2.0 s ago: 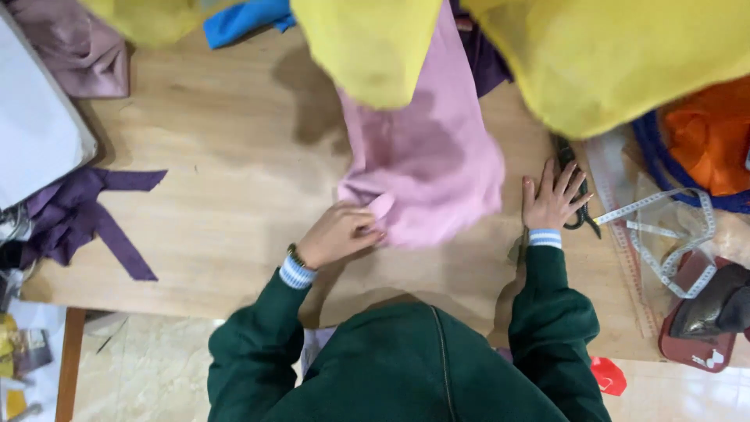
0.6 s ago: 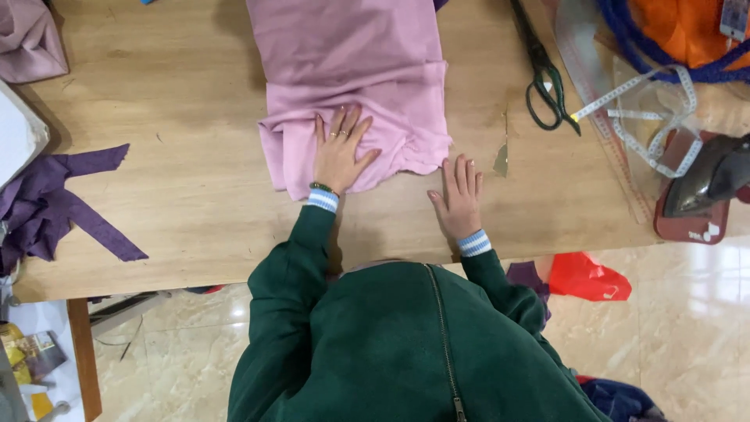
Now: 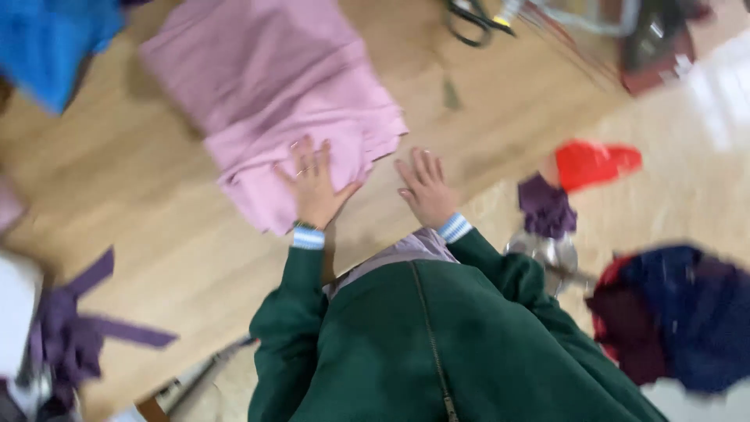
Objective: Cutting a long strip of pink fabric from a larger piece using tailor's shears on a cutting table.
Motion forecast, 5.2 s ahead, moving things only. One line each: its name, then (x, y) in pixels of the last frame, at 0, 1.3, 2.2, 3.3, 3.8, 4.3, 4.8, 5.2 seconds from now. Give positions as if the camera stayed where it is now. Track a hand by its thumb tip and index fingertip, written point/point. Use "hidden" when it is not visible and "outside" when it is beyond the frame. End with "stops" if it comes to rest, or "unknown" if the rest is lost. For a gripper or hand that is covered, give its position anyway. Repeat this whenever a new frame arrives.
large pink fabric: (279, 100) (276, 99) (289, 115) (269, 138) (277, 128) (274, 131) (278, 134) (280, 136)
left hand: (360, 185)/(328, 142) (283, 166)/(297, 157) (273, 225)/(267, 219) (263, 211)/(268, 206) (329, 171)/(298, 156) (313, 160)/(291, 153) (308, 162)/(311, 167) (299, 163)/(309, 166)
right hand: (396, 190)/(395, 162) (395, 196)/(393, 169) (364, 162)/(361, 134) (369, 131)/(356, 127) (332, 169)/(331, 161) (329, 179)/(332, 177) (336, 172)/(341, 170) (337, 166)/(340, 167)

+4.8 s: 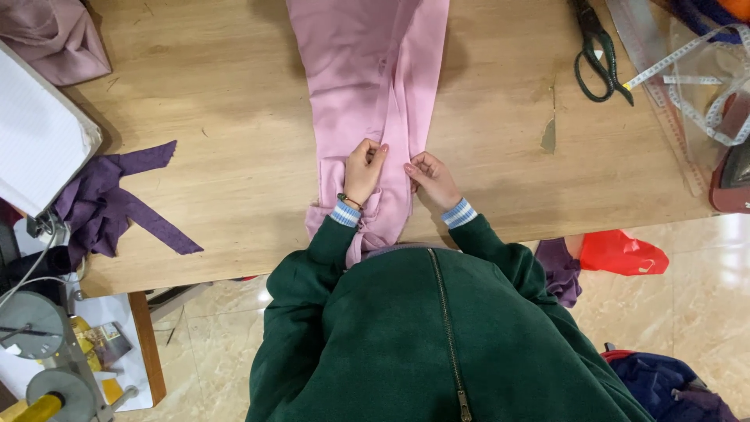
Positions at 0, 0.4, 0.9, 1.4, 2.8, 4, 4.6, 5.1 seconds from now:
large pink fabric: (369, 105) (371, 109) (371, 111) (371, 111) (411, 125) (448, 114) (433, 141) (389, 148)
left hand: (384, 144)/(384, 149) (377, 142)/(383, 147) (376, 142)/(384, 147) (380, 144)/(383, 141) (218, 150)/(232, 129) (429, 191)/(419, 158) (173, 167)/(180, 151) (328, 212)/(289, 175)
right hand: (407, 164)/(410, 164) (411, 159)/(411, 161) (413, 159)/(411, 154) (411, 162)/(405, 155) (647, 158)/(637, 151) (441, 178)/(441, 178) (709, 163)/(702, 139) (592, 177)/(643, 156)

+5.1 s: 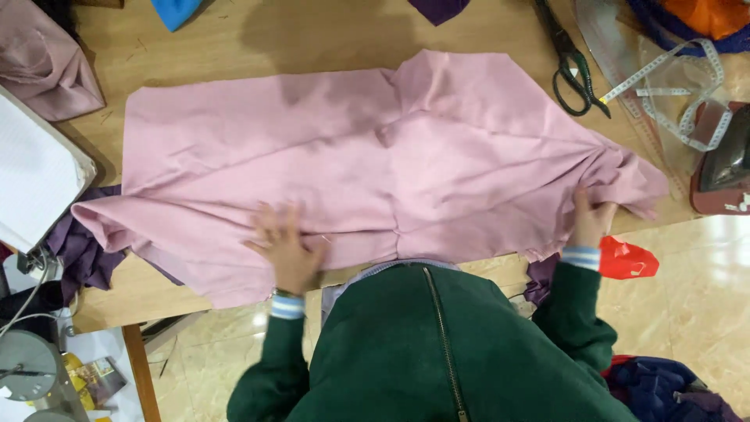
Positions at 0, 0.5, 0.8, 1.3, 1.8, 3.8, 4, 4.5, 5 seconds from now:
large pink fabric: (381, 170) (367, 158) (382, 131) (390, 127) (392, 120) (426, 89) (445, 95) (433, 115) (409, 125)
left hand: (324, 235)/(284, 201) (301, 232)/(298, 200) (307, 179)/(300, 141) (315, 197)/(279, 191) (335, 170)/(345, 162) (170, 149)/(181, 129) (231, 165)/(229, 162) (269, 217)/(246, 212) (224, 245)/(217, 244)
right hand: (577, 189)/(624, 167) (507, 199)/(519, 181) (593, 128)/(621, 110) (514, 206)/(543, 195) (493, 163)/(468, 164) (708, 99)/(688, 64) (626, 121)/(609, 104) (594, 152)/(586, 148) (586, 159)/(583, 160)

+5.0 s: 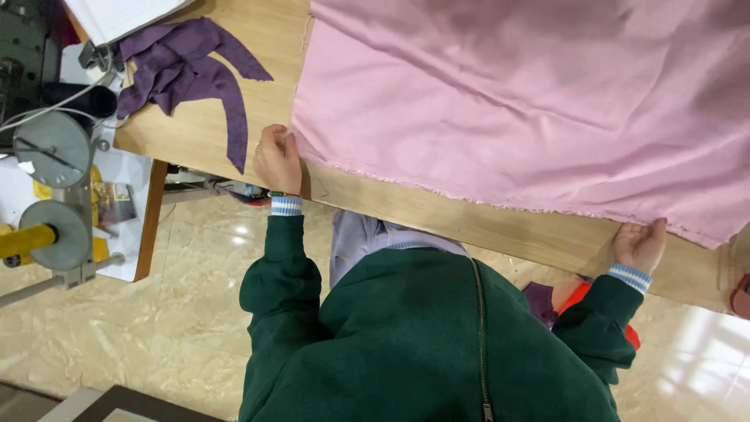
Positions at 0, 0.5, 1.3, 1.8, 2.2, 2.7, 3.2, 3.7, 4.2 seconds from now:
large pink fabric: (521, 100) (516, 106) (512, 105) (516, 114) (476, 95) (486, 90) stops
left hand: (290, 134)/(283, 129) (305, 124)/(293, 112) (296, 135)/(292, 137) (299, 137)/(283, 132) (229, 131)/(233, 131) (252, 134)/(238, 136) (252, 137)/(234, 133) (239, 148)/(243, 141) (255, 131)/(252, 140)
right hand: (662, 215)/(660, 214) (657, 215)/(657, 223) (655, 211)/(654, 220) (647, 219)/(649, 213) (660, 229)/(658, 223) (703, 223)/(695, 217) (689, 240)/(699, 247) (691, 228)/(682, 236) (696, 240)/(687, 244)

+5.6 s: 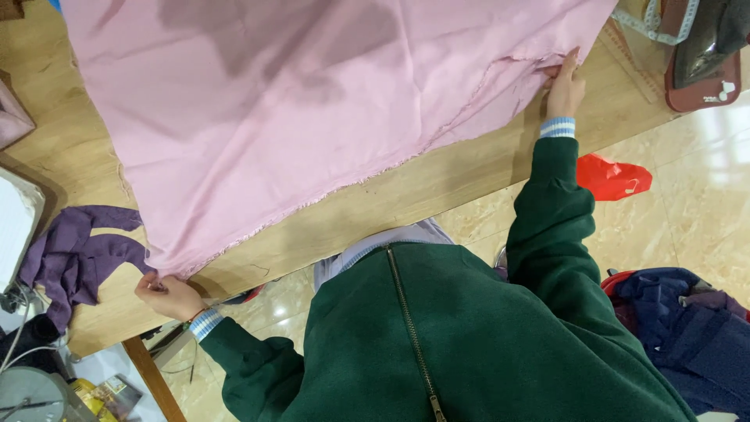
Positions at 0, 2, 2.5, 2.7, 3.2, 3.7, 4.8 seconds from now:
large pink fabric: (316, 94) hidden (338, 71) (351, 84) (366, 78) (369, 81) (348, 116)

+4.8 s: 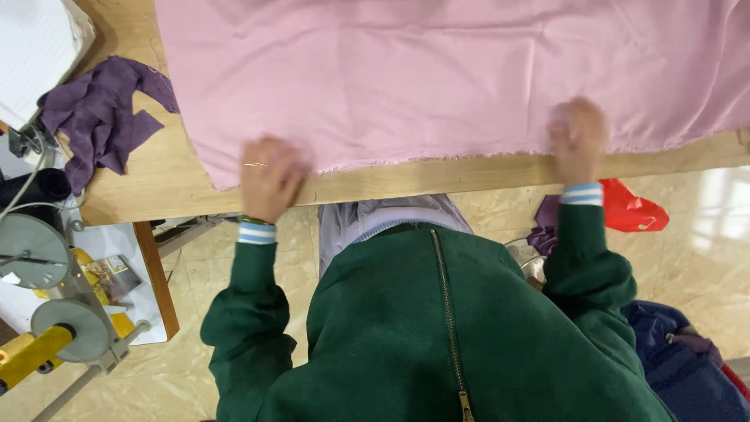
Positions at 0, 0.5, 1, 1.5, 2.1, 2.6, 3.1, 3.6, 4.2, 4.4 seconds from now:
large pink fabric: (439, 76) (430, 77) (434, 51) (449, 25) (406, 14) outside (382, 1) (402, 17) stops
left hand: (308, 167)/(301, 152) (264, 157)/(267, 161) (397, 135)/(400, 107) (397, 102)/(401, 96) (264, 71)/(268, 64) (139, 52)/(151, 46) (385, 66)/(374, 30) (394, 78)/(371, 42) (595, 139)/(600, 104) (600, 131)/(604, 110)
right hand: (552, 121)/(564, 105) (532, 140)/(528, 131) (651, 140)/(656, 126) (661, 141)/(664, 123) (667, 79)/(656, 79) (722, 52)/(734, 11) (588, 94)/(579, 76) (634, 86)/(641, 68) (675, 17)/outside (684, 17)/outside

